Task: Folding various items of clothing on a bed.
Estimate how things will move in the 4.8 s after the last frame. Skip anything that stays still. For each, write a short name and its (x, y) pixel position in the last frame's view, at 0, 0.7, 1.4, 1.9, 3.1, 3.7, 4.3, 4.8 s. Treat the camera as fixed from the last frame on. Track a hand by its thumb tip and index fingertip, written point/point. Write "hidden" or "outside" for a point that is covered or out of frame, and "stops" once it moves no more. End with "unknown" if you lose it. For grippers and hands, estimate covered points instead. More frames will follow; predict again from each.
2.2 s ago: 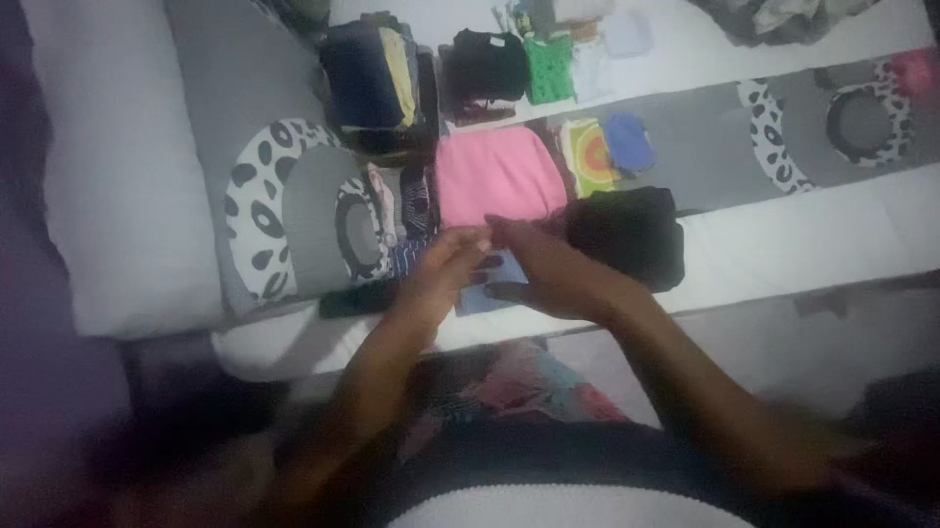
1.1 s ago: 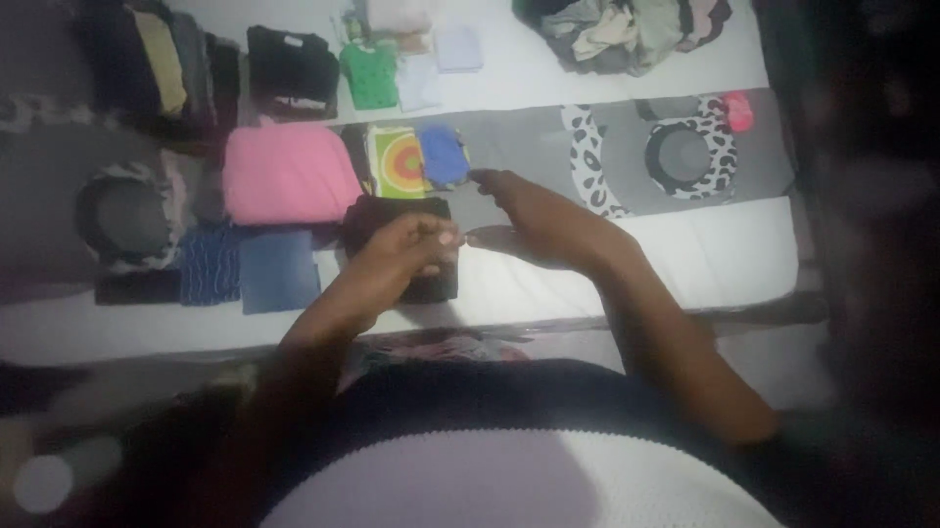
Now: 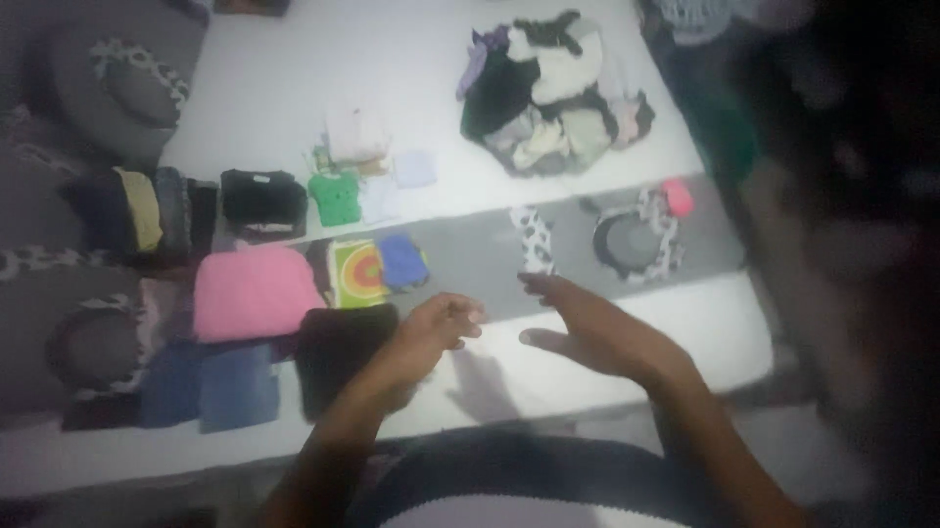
cream underwear: (540, 142) (540, 142) (540, 142) (501, 152) (613, 241) (623, 265) (634, 277) (641, 263)
left hand: (473, 319)/(480, 314) (595, 239)/(592, 246) (523, 201)/(518, 204) (523, 219)/(517, 212) (597, 234)/(572, 225) (553, 222)/(581, 229) (653, 268)/(645, 251) (627, 267)/(624, 256)
right hand: (524, 340)/(528, 278) (610, 252)/(591, 209) (512, 209)/(513, 175) (516, 172)/(513, 158) (658, 194)/(640, 214) (690, 202)/(643, 207) (655, 225)/(646, 215) (685, 195)/(647, 208)

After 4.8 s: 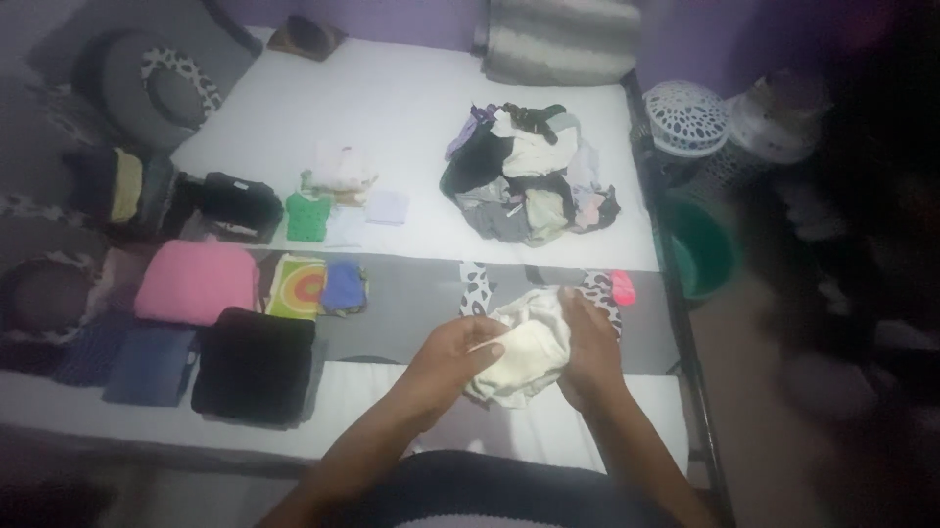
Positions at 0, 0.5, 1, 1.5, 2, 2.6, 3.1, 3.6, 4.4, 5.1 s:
cream underwear: (520, 349) (517, 349) (519, 341) (509, 331) (506, 309) (504, 316) (490, 319) (479, 300) (486, 309) (471, 299)
left hand: (499, 349)/(509, 339) (504, 376)/(509, 349) (503, 392)/(506, 354) (507, 286)/(512, 275) (462, 260)/(473, 275) (451, 313)/(449, 308) (428, 303)/(411, 318) (402, 299)/(391, 284) (378, 281)/(386, 272) (412, 288)/(408, 276)
right hand: (572, 293)/(541, 298) (540, 304)/(535, 299) (548, 281)/(545, 278) (511, 296)/(500, 286) (551, 293)/(557, 297) (566, 303)/(560, 297) (586, 306)/(577, 301) (571, 296)/(576, 289) (597, 308)/(577, 303) (547, 284)/(563, 269)

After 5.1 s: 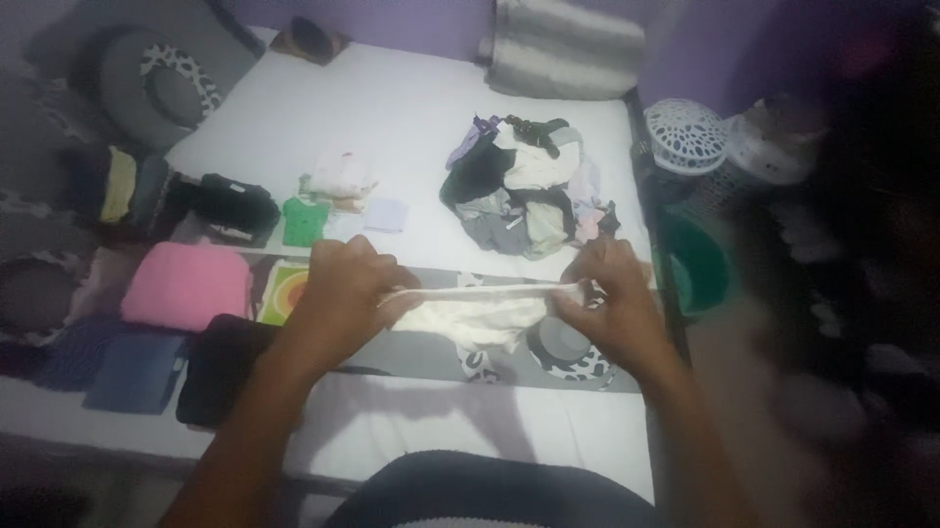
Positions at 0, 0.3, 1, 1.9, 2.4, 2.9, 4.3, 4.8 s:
cream underwear: (476, 314) (493, 335) (471, 323) (464, 318) (474, 318) stops
left hand: (417, 302)/(413, 290) (432, 359)/(430, 336) (455, 272)/(471, 274) (429, 261)/(431, 270) (447, 275)/(453, 281) (426, 276)/(436, 272) (443, 298)/(449, 296) (456, 301)/(458, 276)
right hand: (551, 301)/(568, 287) (542, 290)/(549, 278) (522, 313)/(517, 308) (508, 316)/(512, 292) (497, 320)/(515, 296) (529, 303)/(517, 302) (551, 324)/(542, 325) (555, 332)/(534, 313)

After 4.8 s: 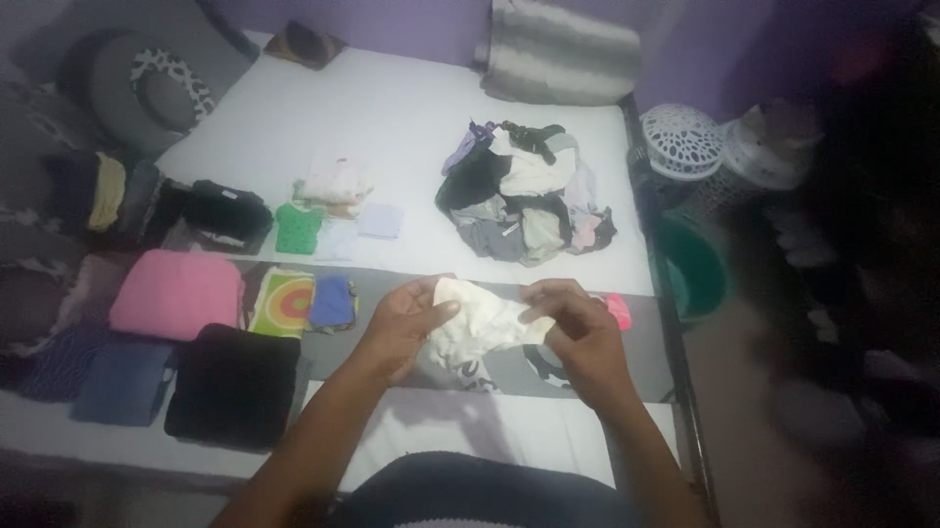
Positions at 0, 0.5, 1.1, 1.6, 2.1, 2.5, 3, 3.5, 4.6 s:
cream underwear: (479, 323) (464, 323) (473, 321) (493, 336) (490, 345) (468, 338) (481, 327) (490, 332) (489, 324)
left hand: (453, 306)/(456, 280) (448, 288)/(447, 287) (451, 301)/(452, 295) (480, 332)/(477, 338) (481, 325)/(479, 352) (457, 306)/(471, 336) (465, 307)/(462, 312) (448, 300)/(485, 302) (472, 314)/(465, 319)
right hand: (554, 338)/(533, 319) (527, 356)/(514, 314) (490, 338)/(478, 316) (532, 304)/(528, 291) (534, 304)/(540, 303) (473, 381)/(472, 343) (440, 398)/(447, 376) (514, 320)/(484, 309) (488, 332)/(491, 321)

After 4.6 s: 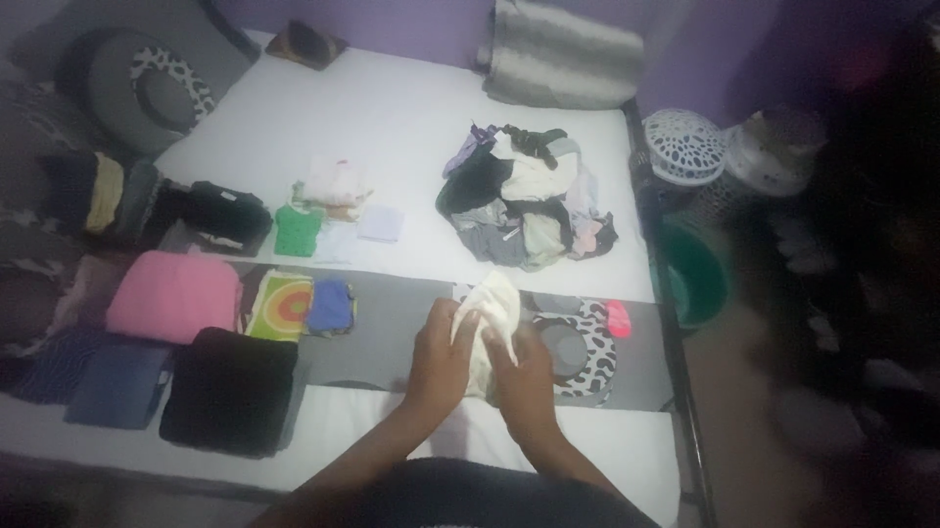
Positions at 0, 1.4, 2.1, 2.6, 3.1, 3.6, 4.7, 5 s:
cream underwear: (488, 326) (476, 371) (346, 366) (338, 318) (334, 301) (330, 294) (344, 299) (344, 299)
pastel multicolored garment: (542, 238) (542, 238) (542, 238) (542, 238) (542, 238) (542, 238) (529, 233) (534, 260)
left hand: (471, 316)/(464, 320) (459, 370)/(458, 351) (371, 347)/(371, 326) (338, 328)/(327, 322) (322, 319)/(306, 307) (378, 312)/(358, 282) (527, 298)/(509, 267) (533, 265)/(523, 256)
right hand: (487, 335)/(490, 323) (472, 380)/(471, 353) (359, 365)/(357, 360) (351, 326)/(365, 330) (342, 321)/(354, 318) (383, 341)/(390, 339) (537, 252)/(526, 255) (566, 257)/(552, 251)

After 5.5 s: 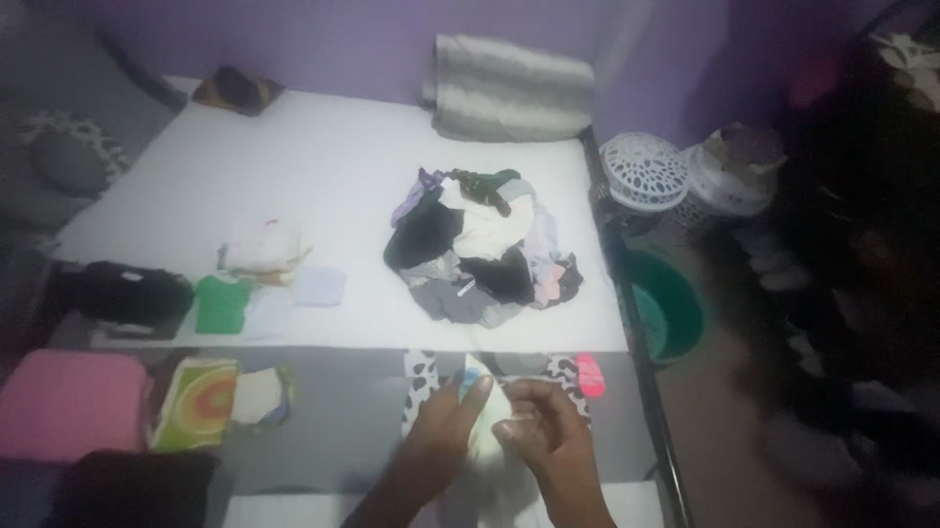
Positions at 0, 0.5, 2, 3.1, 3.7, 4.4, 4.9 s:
pastel multicolored garment: (488, 418) (478, 491) outside (464, 510) outside outside outside
left hand: (478, 388)/(492, 403) (476, 453)/(490, 455) (433, 515)/(439, 498) (400, 505)/(401, 478) (416, 498)/(418, 454) (418, 482)/(423, 457) (438, 508)/(436, 485)
right hand: (502, 432)/(511, 397) (472, 477)/(496, 450) (505, 517)/(486, 485) (563, 486)/(557, 483) (489, 522)/(513, 476) outside/(464, 509) (495, 479)/(485, 462)

